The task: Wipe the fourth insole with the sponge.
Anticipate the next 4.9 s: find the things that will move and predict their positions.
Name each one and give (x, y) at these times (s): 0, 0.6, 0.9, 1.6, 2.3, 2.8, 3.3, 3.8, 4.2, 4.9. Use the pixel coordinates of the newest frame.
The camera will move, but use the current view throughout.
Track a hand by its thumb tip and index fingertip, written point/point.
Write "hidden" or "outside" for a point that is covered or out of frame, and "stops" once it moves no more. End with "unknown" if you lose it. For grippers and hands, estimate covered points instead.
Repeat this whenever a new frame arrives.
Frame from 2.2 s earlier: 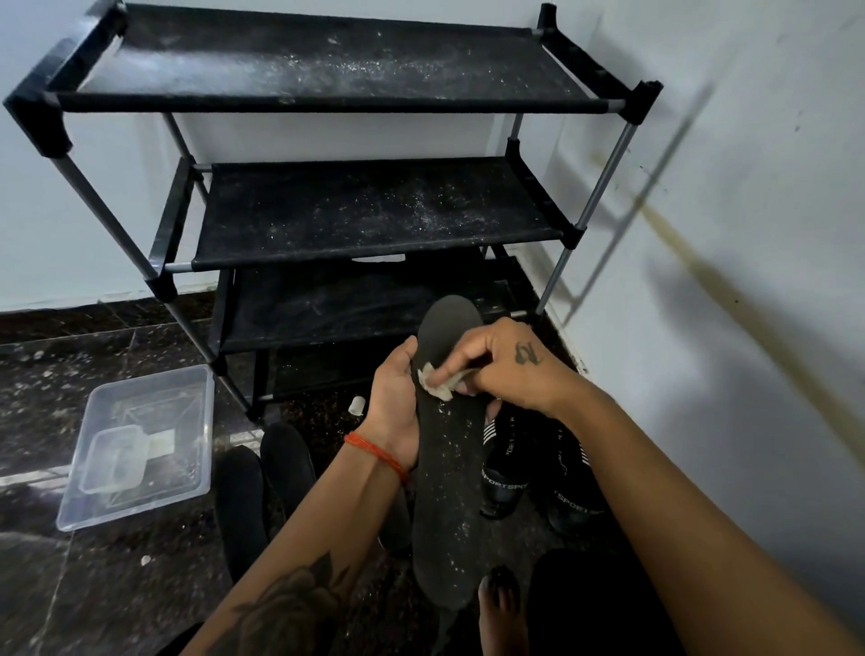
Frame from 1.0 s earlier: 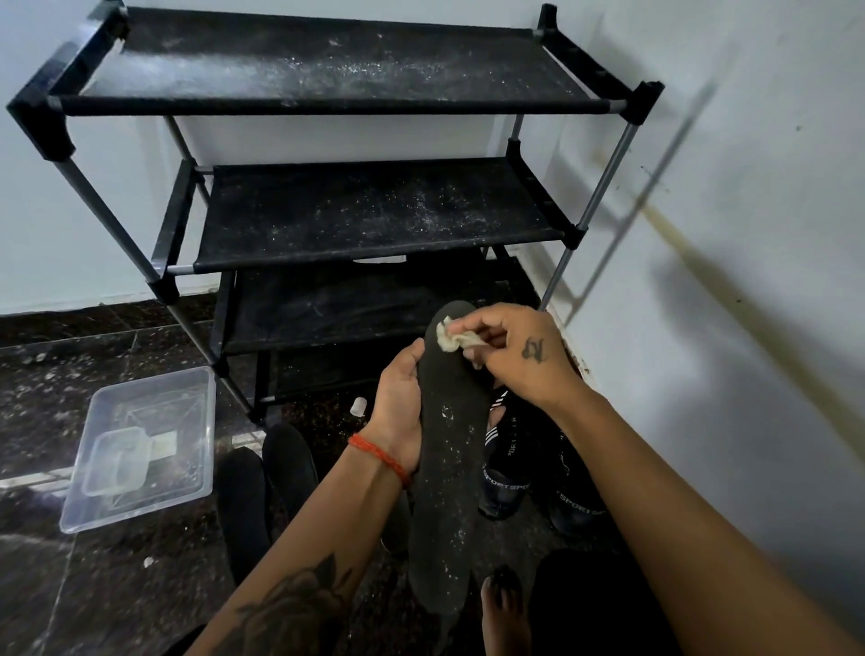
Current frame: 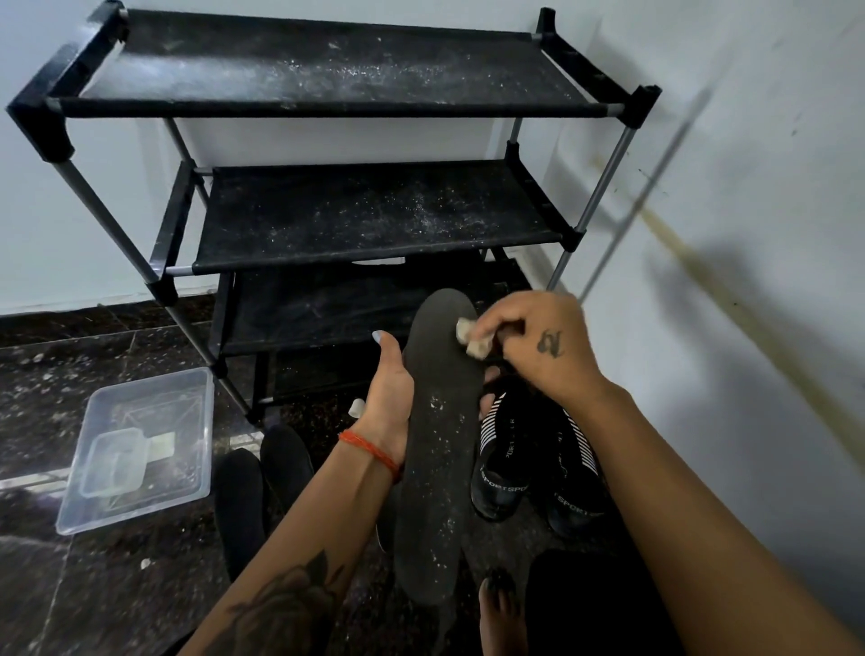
dark grey insole: (438, 444) (441, 444) (443, 444) (443, 447) (447, 452) (438, 443) (438, 441) (439, 446) (437, 437) (456, 400)
small crumpled cream sponge: (473, 338) (473, 352) (477, 305) (457, 315) (457, 312) (476, 312) (460, 372) (473, 311) (457, 353) (490, 320)
left hand: (385, 324)/(452, 345) (395, 323)/(453, 352) (397, 326)/(463, 352) (404, 330)/(471, 354) (410, 330)/(479, 354) (393, 326)/(467, 348) (392, 326)/(456, 353) (403, 316)/(460, 352) (391, 322)/(461, 344) (432, 329)/(491, 357)
right hand: (507, 336)/(470, 332) (490, 354)/(483, 354) (485, 315)/(475, 292) (466, 334)/(455, 304) (470, 332)/(457, 303) (503, 323)/(475, 306) (479, 368)/(470, 371) (487, 323)/(469, 306) (471, 352)/(453, 351) (504, 319)/(491, 311)

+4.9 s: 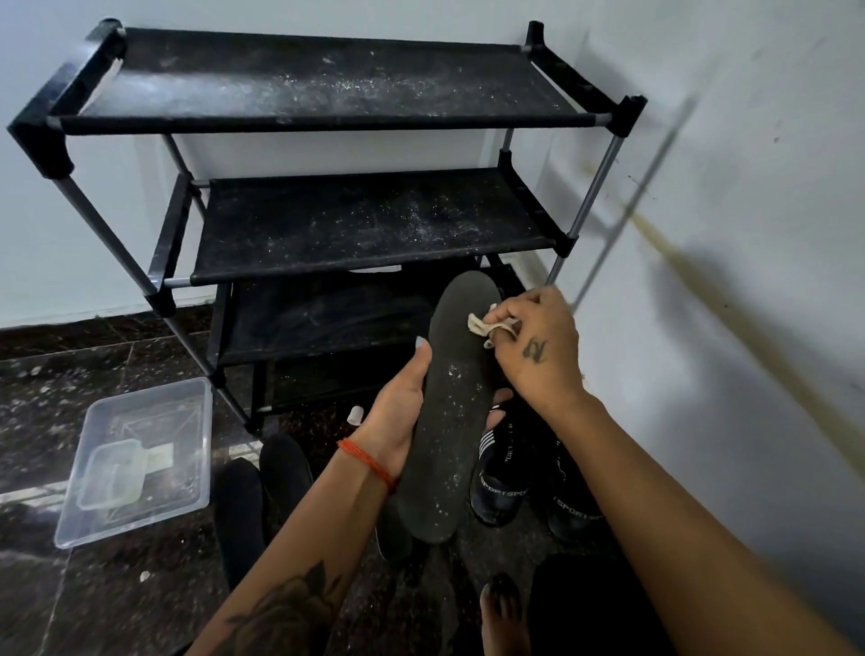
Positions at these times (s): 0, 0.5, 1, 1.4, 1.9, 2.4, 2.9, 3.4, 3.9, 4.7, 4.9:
dark grey insole: (453, 406) (446, 395) (439, 399) (437, 404) (447, 402) (441, 398) (436, 400) (435, 400) (445, 390) (449, 374) (452, 376)
small crumpled cream sponge: (485, 326) (468, 330) (452, 394) (425, 377) (431, 345) (454, 344) (452, 387) (450, 399) (481, 335) (491, 338) (488, 334)
left hand: (428, 336)/(487, 362) (414, 336)/(476, 356) (394, 327)/(454, 354) (398, 332)/(458, 356) (388, 336)/(457, 345) (375, 331)/(444, 334) (377, 330)/(444, 343) (396, 325)/(452, 355) (404, 326)/(475, 354) (417, 336)/(472, 353) (422, 336)/(475, 358)
right hand: (499, 325)/(486, 317) (482, 337)/(465, 321) (470, 387)/(444, 382) (430, 381)/(415, 377) (443, 351)/(426, 337) (467, 346)/(450, 336) (471, 386)/(444, 380) (470, 403)/(442, 393) (484, 336)/(480, 326) (499, 335)/(498, 318) (506, 324)/(488, 317)

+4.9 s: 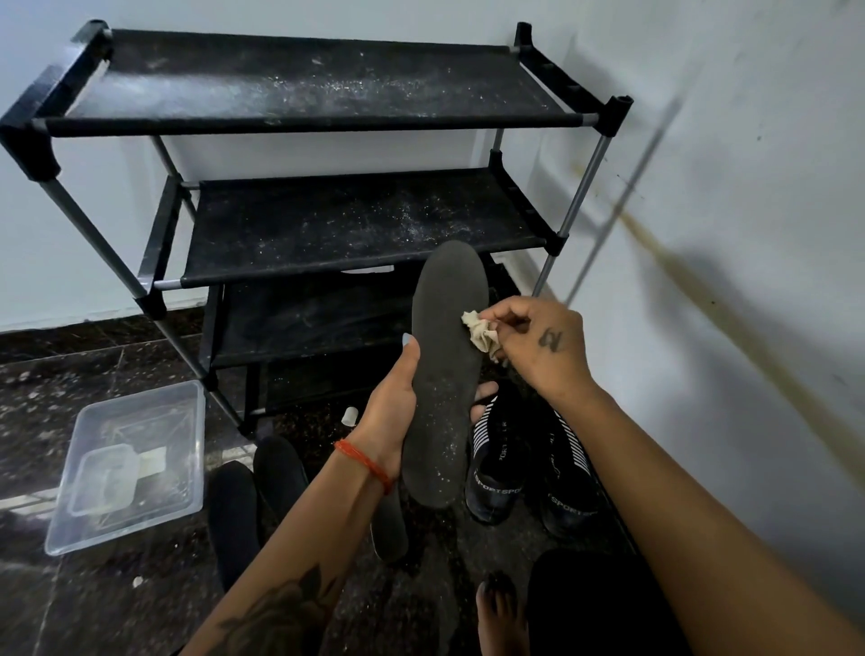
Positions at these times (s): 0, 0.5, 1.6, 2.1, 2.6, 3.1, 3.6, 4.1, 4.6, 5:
dark grey insole: (445, 375) (441, 378) (433, 370) (429, 364) (432, 370) (430, 372) (429, 367) (434, 368) (432, 371) (428, 362)
small crumpled cream sponge: (480, 333) (453, 352) (468, 328) (418, 391) (421, 365) (436, 359) (421, 403) (413, 389) (431, 364) (410, 399)
left hand: (413, 335)/(467, 356) (411, 338)/(463, 361) (400, 335)/(458, 359) (396, 337)/(453, 351) (400, 343)/(458, 356) (399, 341)/(459, 350) stops
right hand: (497, 323)/(479, 316) (461, 355)/(453, 352) (475, 327)/(463, 308) (437, 395)/(426, 384) (425, 384)/(417, 367) (438, 375)/(431, 364) (441, 412)/(422, 399) (414, 406)/(409, 388) (440, 382)/(429, 371) (414, 417)/(402, 397)

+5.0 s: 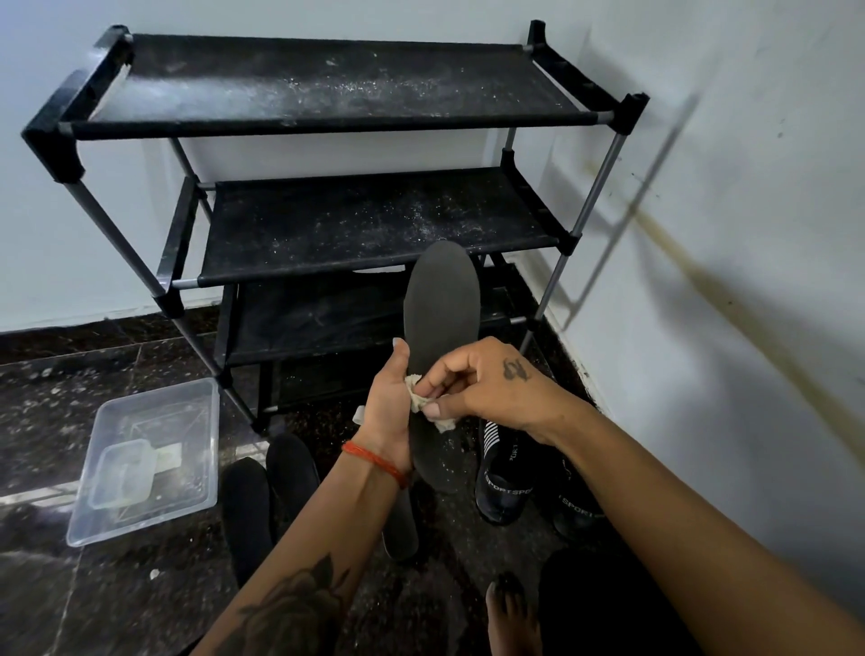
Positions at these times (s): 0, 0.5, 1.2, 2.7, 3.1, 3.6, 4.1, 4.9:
dark grey insole: (441, 363) (444, 365) (453, 372) (447, 344) (445, 342) (444, 338) stops
small crumpled cream sponge: (423, 399) (427, 380) (472, 323) (472, 334) (450, 376) (445, 365) (449, 367) (430, 375)
right hand: (427, 416)/(415, 396) (437, 398)/(426, 384) (488, 334)/(467, 320) (491, 345)/(470, 328) (474, 379)/(445, 370) (449, 377)/(438, 365) (454, 385)/(443, 369) (437, 397)/(421, 375)

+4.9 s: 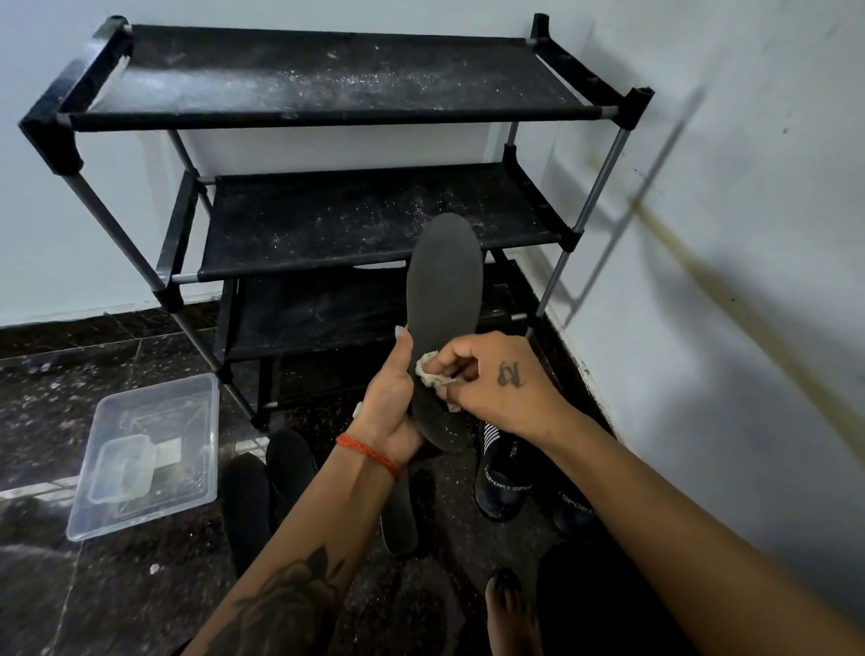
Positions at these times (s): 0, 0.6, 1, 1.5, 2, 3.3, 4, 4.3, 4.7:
dark grey insole: (443, 330) (440, 328) (456, 318) (447, 321) (450, 321) (453, 328) (450, 326) stops
small crumpled cream sponge: (431, 371) (458, 363) (459, 348) (450, 384) (431, 409) (443, 440) (455, 456) (451, 391) (487, 411)
right hand: (438, 393)/(423, 370) (460, 376)/(447, 358) (462, 358)/(453, 344) (470, 390)/(448, 377) (452, 418)/(426, 406) (465, 435)/(437, 439) (476, 441)/(443, 452) (473, 392)/(444, 389) (503, 402)/(472, 409)

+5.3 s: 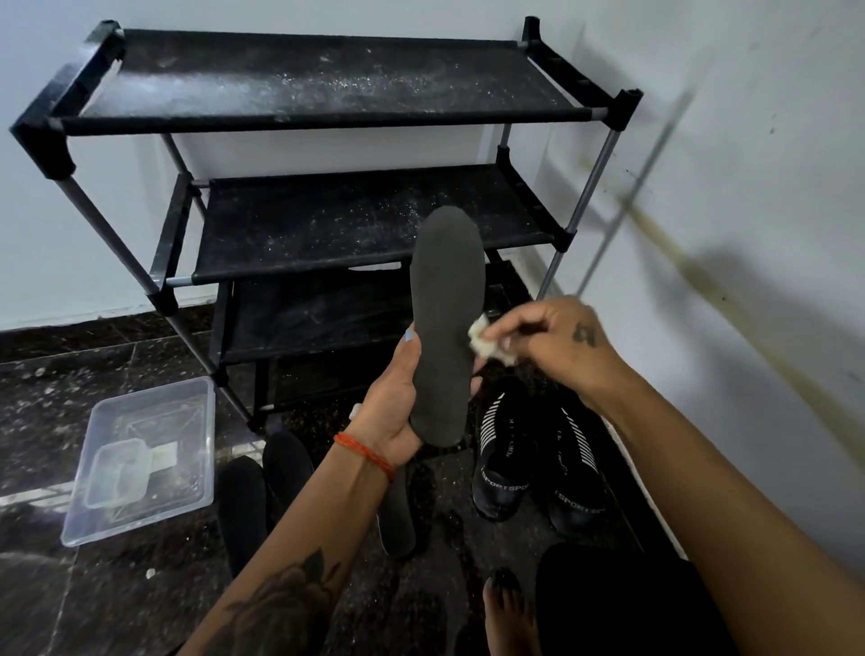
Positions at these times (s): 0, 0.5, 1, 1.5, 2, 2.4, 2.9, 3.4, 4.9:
dark grey insole: (445, 326) (444, 328) (440, 331) (423, 334) (419, 331) (424, 336) (438, 394) (434, 458) (375, 566)
small crumpled cream sponge: (487, 341) (485, 362) (483, 384) (468, 391) (425, 437) (498, 342) (462, 387) (451, 452) (241, 462)
left hand: (417, 333)/(444, 318) (419, 335)/(439, 314) (416, 335)/(439, 320) (400, 337)/(422, 316) (395, 335)/(416, 315) (402, 337)/(419, 314) (421, 401)/(436, 380) (422, 466)/(423, 450) (231, 453)/(225, 448)
right hand: (504, 346)/(480, 329) (494, 369)/(478, 353) (492, 386)/(475, 374) (473, 393)/(459, 380) (426, 436)/(414, 425) (499, 338)/(494, 331) (463, 383)/(457, 377) (446, 444)/(447, 446) (228, 438)/(224, 447)

